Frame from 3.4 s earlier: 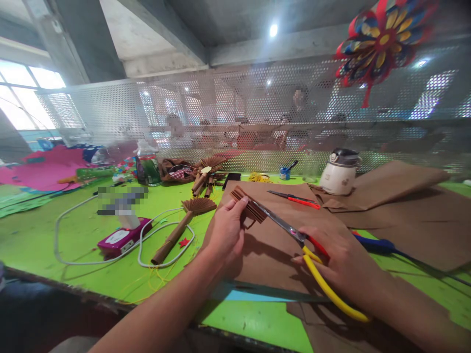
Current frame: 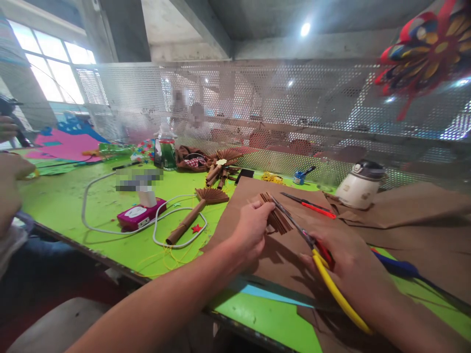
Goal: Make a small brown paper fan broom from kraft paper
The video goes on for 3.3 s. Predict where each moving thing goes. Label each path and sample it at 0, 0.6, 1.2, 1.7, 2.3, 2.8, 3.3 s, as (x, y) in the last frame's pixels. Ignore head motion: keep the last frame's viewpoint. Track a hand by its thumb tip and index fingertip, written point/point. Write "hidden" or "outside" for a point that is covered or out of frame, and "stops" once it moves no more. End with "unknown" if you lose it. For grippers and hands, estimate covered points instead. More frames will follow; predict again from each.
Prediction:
pleated brown paper fan: (274, 214) (275, 213) (282, 218) (286, 222) stops
left hand: (278, 206)/(278, 208) (277, 205)/(278, 206) (284, 210)/(287, 212) (289, 215)/(290, 215) stops

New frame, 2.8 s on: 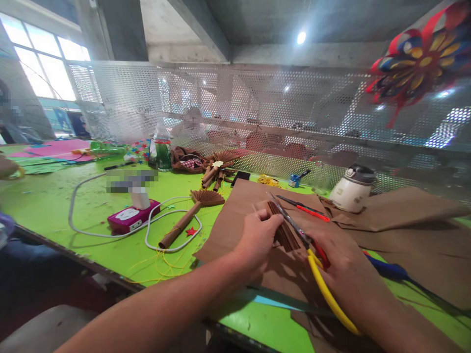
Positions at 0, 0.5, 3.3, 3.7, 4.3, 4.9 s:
pleated brown paper fan: (283, 226) (283, 225) (280, 220) (281, 221) (278, 220) (273, 226)

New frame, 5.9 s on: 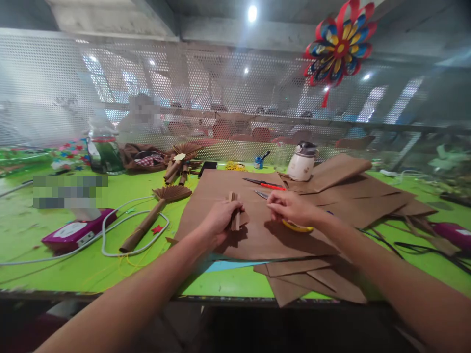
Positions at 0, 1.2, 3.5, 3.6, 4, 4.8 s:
pleated brown paper fan: (235, 212) (241, 215) (244, 215) (242, 213) (240, 211) (231, 200)
small flat piece of kraft paper: (244, 219) (244, 219) (244, 219) (244, 219) (251, 223) (267, 200)
left hand: (245, 207)/(243, 208) (252, 210)/(259, 213) (255, 212)/(253, 217) (252, 209)/(255, 213) (249, 202)/(260, 205) (249, 202)/(249, 199)
right hand: (270, 207)/(270, 212) (321, 257)/(328, 264) unknown

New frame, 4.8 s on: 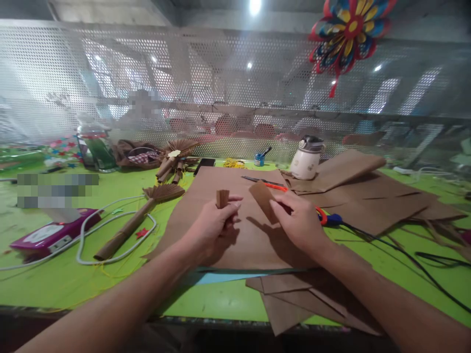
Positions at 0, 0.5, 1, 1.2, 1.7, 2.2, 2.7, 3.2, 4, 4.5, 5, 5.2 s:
pleated brown paper fan: (222, 202) (241, 216) (235, 209) (237, 211) (230, 208) (231, 205) (236, 210) (237, 212) (245, 219) (246, 217) (242, 214) (241, 214)
small flat piece of kraft paper: (265, 201) (259, 221) (259, 221) (263, 232) (263, 233) (262, 236) (262, 245) (266, 246) (274, 252) (271, 254) (268, 248) (266, 242)
left hand: (242, 205)/(243, 200) (268, 227)/(262, 228) (260, 219)/(253, 228) (262, 220)/(257, 225) (259, 215)/(255, 212) (253, 208)/(257, 216) (267, 228)/(255, 236) (261, 225)/(255, 233) (266, 228)/(260, 235) (263, 228)/(250, 235) (265, 226)/(255, 233) (263, 226)/(253, 232)
right hand: (273, 204)/(265, 205) (254, 221)/(252, 197) (272, 199)/(270, 196) (267, 215)/(266, 217) (269, 216)/(264, 211) (269, 220)/(265, 219) (268, 226)/(261, 229) (274, 221)/(269, 219) (264, 224)/(268, 228) (263, 225)/(273, 228) (268, 218)/(276, 223) (275, 206)/(282, 214)

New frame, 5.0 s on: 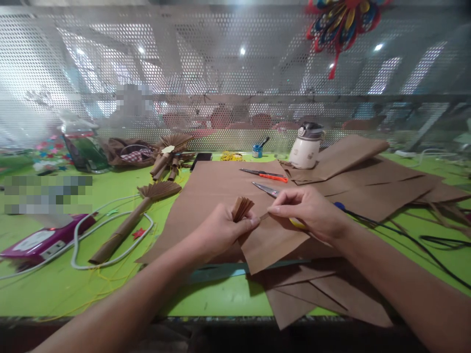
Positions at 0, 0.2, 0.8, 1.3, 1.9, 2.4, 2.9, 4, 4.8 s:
small flat piece of kraft paper: (269, 242) (267, 237) (277, 234) (280, 234) (278, 238) (280, 238) (277, 232) (276, 243) (280, 240)
left hand: (266, 220)/(255, 228) (263, 220)/(253, 227) (264, 220)/(250, 230) (265, 224)/(246, 244) (267, 222)/(258, 229) (264, 210)/(259, 223) (262, 222)/(254, 221) (263, 221)/(256, 230) (261, 218)/(253, 229)
right hand: (268, 212)/(277, 216) (275, 199)/(283, 206) (270, 211)/(278, 215) (277, 211)/(284, 213) (273, 214)/(276, 213) (275, 211)/(282, 213) (274, 207)/(282, 211) (268, 221)/(277, 229) (269, 218)/(280, 226)

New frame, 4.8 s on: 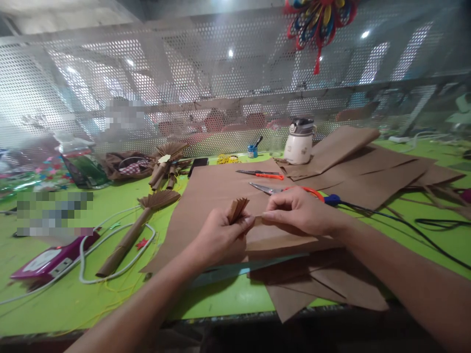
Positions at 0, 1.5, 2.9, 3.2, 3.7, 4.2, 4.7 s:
pleated brown paper fan: (237, 210) (227, 203) (244, 229) (250, 252) (255, 267) (240, 235) (237, 232)
small flat piece of kraft paper: (276, 238) (268, 218) (260, 216) (255, 242) (260, 254) (259, 233) (256, 234)
left hand: (256, 219)/(250, 230) (248, 209)/(243, 218) (237, 215)/(246, 214) (244, 242)/(240, 241) (248, 254)/(248, 254) (245, 239)/(240, 248) (239, 238)/(232, 245)
right hand: (263, 218)/(275, 225) (271, 202)/(277, 205) (273, 208)/(270, 217) (265, 230)/(268, 238) (265, 241)/(269, 253) (270, 239)/(270, 247) (272, 239)/(272, 244)

